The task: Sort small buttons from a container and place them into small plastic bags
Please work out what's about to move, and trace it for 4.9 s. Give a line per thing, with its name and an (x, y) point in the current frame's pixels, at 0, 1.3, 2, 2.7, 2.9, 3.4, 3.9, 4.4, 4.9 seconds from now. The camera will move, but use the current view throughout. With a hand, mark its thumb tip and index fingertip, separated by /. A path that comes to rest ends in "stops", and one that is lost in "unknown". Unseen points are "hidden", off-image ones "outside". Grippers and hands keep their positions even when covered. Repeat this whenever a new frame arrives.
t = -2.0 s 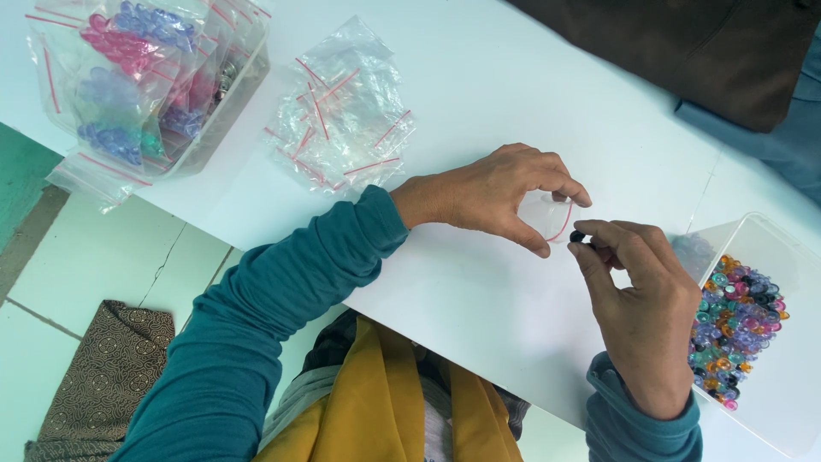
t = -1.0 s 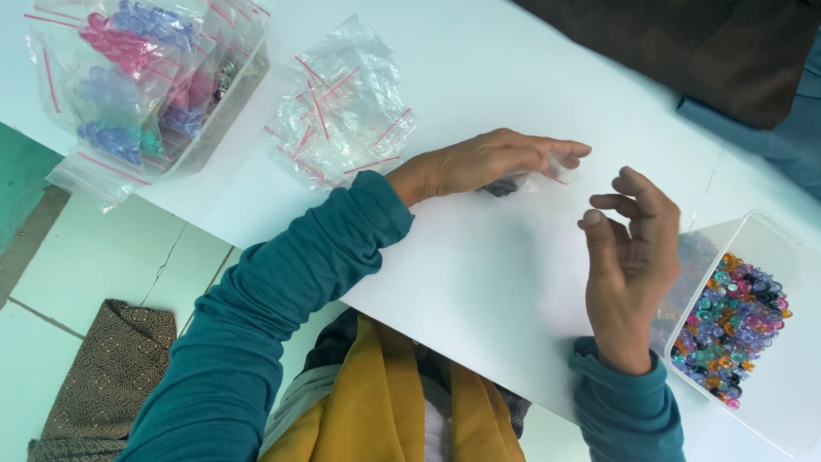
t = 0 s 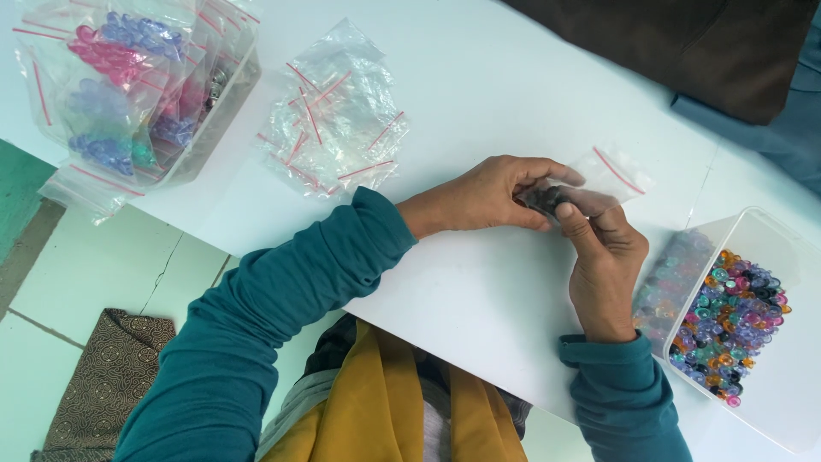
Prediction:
small zip bag for black buttons: (580, 187) (583, 188) (575, 180) (580, 178) (576, 173) (593, 175) (590, 189) (589, 195) (577, 197)
black buttons: (544, 200) (552, 219) (549, 214) (572, 210) (558, 205) (554, 206) (556, 221) (558, 222) hidden
left hand: (552, 231)/(576, 182) (562, 197)/(561, 189) (553, 196)/(534, 204) (560, 200)/(543, 201) (558, 195)/(543, 198) (562, 190)/(558, 185) (563, 201)/(562, 197) (563, 212)/(558, 208) (567, 210)/(556, 203)
right hand: (558, 202)/(562, 204) (567, 201)/(568, 206) (569, 201)/(568, 205) (598, 196)/(581, 196) (572, 197)/(567, 199) (564, 197)/(563, 206) (586, 193)/(588, 199) (590, 194)/(594, 196) (592, 198)/(591, 195)

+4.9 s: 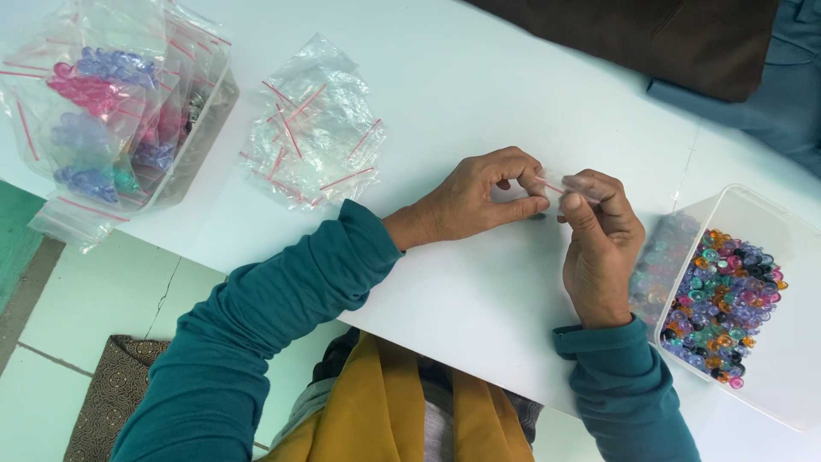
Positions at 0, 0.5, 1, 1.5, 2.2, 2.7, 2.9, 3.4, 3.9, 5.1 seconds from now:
small zip bag for black buttons: (552, 191) (544, 201) (536, 191) (464, 158) (57, 65) (70, 74) stops
black buttons: hidden hidden hidden (425, 179) (41, 112) (46, 117) stops
left hand: (543, 205)/(533, 198) (540, 199)/(539, 194) (543, 204)/(540, 201) (283, 219)/(291, 182) (81, 122)/(39, 86) (128, 149)/(75, 90) (442, 207)/(447, 146) (695, 292)/(704, 298) (686, 309)/(700, 323) (690, 301)/(694, 311)
right hand: (567, 191)/(568, 188) (557, 195)/(557, 192) (557, 208)/(560, 208) (505, 146)/(515, 144) outside outside (615, 85)/(619, 34) (762, 331)/(764, 279) (747, 375)/(742, 326) (722, 330)/(741, 327)

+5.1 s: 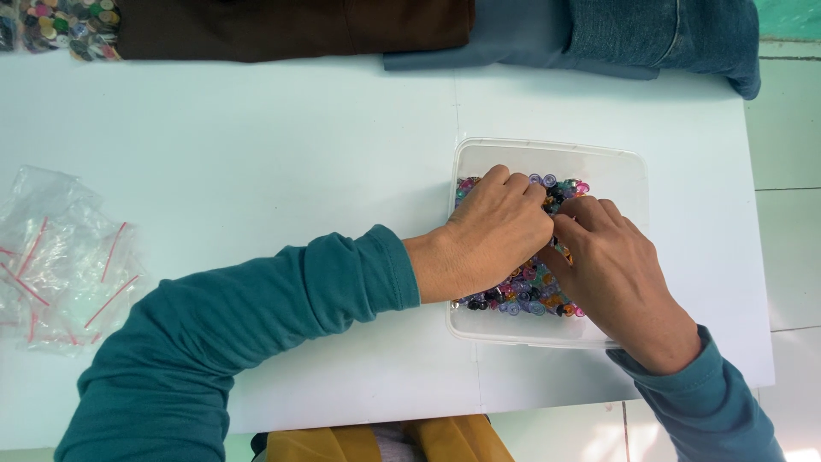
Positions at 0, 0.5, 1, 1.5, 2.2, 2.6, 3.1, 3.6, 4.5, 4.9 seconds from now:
translucent purple button: hidden hidden (404, 240) (309, 227) (301, 231) stops
translucent purple button: hidden hidden (409, 254) (325, 230) stops
left hand: (511, 232)/(515, 241) (509, 231)/(512, 244) (389, 252)/(396, 237) (292, 239)/(295, 223) (402, 244)/(410, 226) (532, 211)/(525, 220) (536, 206)/(538, 202) (531, 219)/(540, 206) (298, 270)/(291, 255) (290, 277)/(285, 256)
right hand: (545, 248)/(558, 239) (539, 255)/(545, 239) (403, 270)/(398, 254) (320, 246)/(316, 229) (442, 274)/(434, 256) (548, 254)/(544, 235) (565, 269)/(561, 248) (559, 279)/(554, 255) (314, 271)/(315, 257) (315, 283)/(306, 265)

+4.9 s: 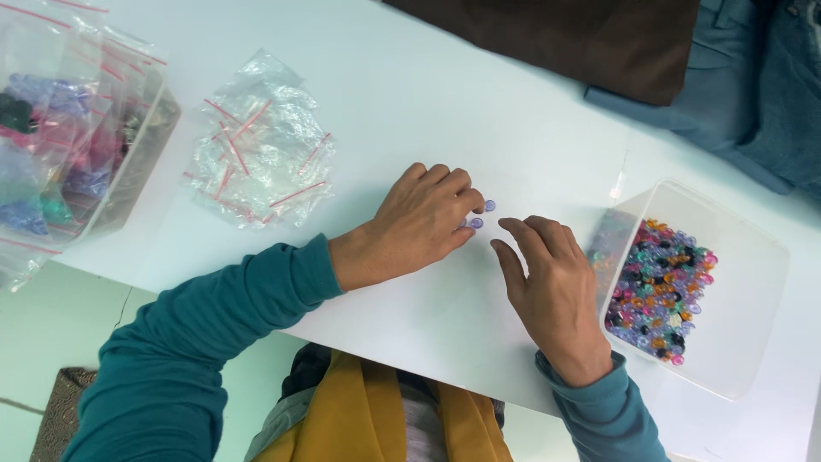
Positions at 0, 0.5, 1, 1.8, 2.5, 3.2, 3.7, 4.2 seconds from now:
left hand: (468, 229)/(471, 210) (647, 248)/(660, 263) (663, 250)/(656, 254) (653, 239)/(652, 232) (443, 239)/(441, 237) (521, 241)/(520, 232) (665, 250)/(676, 257) (667, 239)/(658, 242)
right hand: (501, 241)/(504, 222) (694, 283)/(691, 270) (677, 290)/(679, 274) (670, 288)/(684, 306) (472, 253)/(474, 247) (557, 282)/(567, 281) (691, 284)/(692, 265) (669, 289)/(669, 272)

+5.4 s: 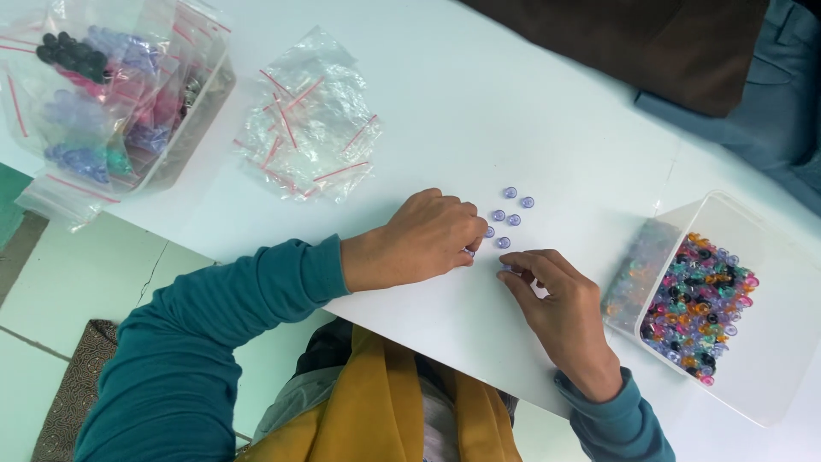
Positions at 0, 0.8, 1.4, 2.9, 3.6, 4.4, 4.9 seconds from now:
translucent purple button: hidden hidden hidden hidden (515, 274) (461, 276) (466, 278)
translucent purple button: hidden hidden hidden hidden (561, 298) (475, 286) (481, 286)
left hand: (466, 255)/(466, 248) (561, 258)/(559, 243) (698, 258)/(694, 261) (714, 265)/(710, 267) (514, 282)/(513, 272) (456, 278)/(456, 263) (320, 175)/(317, 165)
right hand: (506, 276)/(505, 262) (572, 285)/(583, 269) (726, 288)/(720, 278) (743, 286)/(747, 278) (564, 308)/(572, 298) (480, 290)/(491, 267) (389, 167)/(383, 149)

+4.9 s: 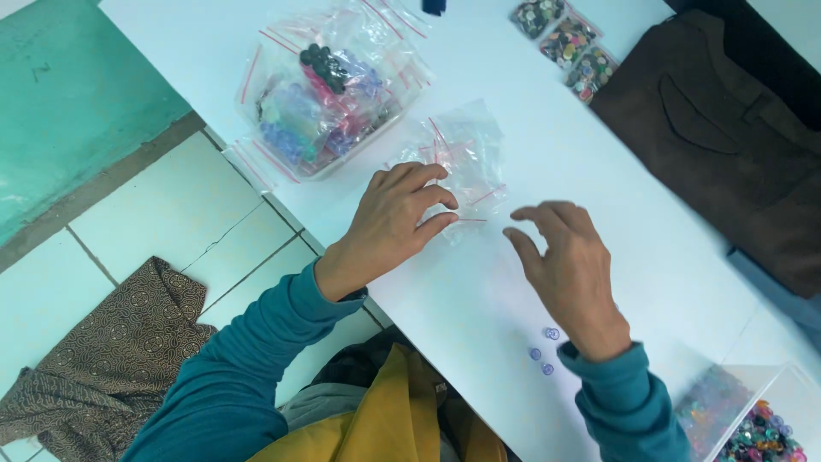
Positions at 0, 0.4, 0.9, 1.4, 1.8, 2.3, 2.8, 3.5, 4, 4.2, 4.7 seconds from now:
translucent purple button: (596, 290) (596, 290) (596, 290) (596, 290) (596, 290) (596, 290) (596, 290) (596, 290) (599, 292) (622, 280) hidden
translucent purple button: (608, 305) (608, 305) (608, 305) (608, 305) (608, 305) (608, 305) (608, 305) (608, 305) (621, 290) (626, 284) hidden
small clear zip bag: hidden (446, 151) (489, 187) (663, 267) (659, 275) (646, 280) (626, 279) (626, 255) (625, 252) (621, 260) (620, 269)
left hand: (451, 217)/(450, 208) (442, 208)/(441, 199) (464, 204)/(463, 181) (647, 272)/(639, 266) (632, 268)/(630, 266) (631, 282)/(625, 270) (608, 309)/(648, 270) (621, 294)/(644, 249) (621, 289)/(639, 239) (619, 297)/(639, 247) (615, 311)/(640, 262)
right hand: (515, 232)/(517, 216) (450, 163)/(452, 131) (528, 185)/(521, 175) (691, 279)/(706, 265) (663, 292)/(683, 286) (630, 292)/(639, 296) (619, 291)/(621, 296) (668, 295)/(667, 277) (600, 299)/(604, 289) (621, 287)/(633, 275) (647, 292)/(666, 273)

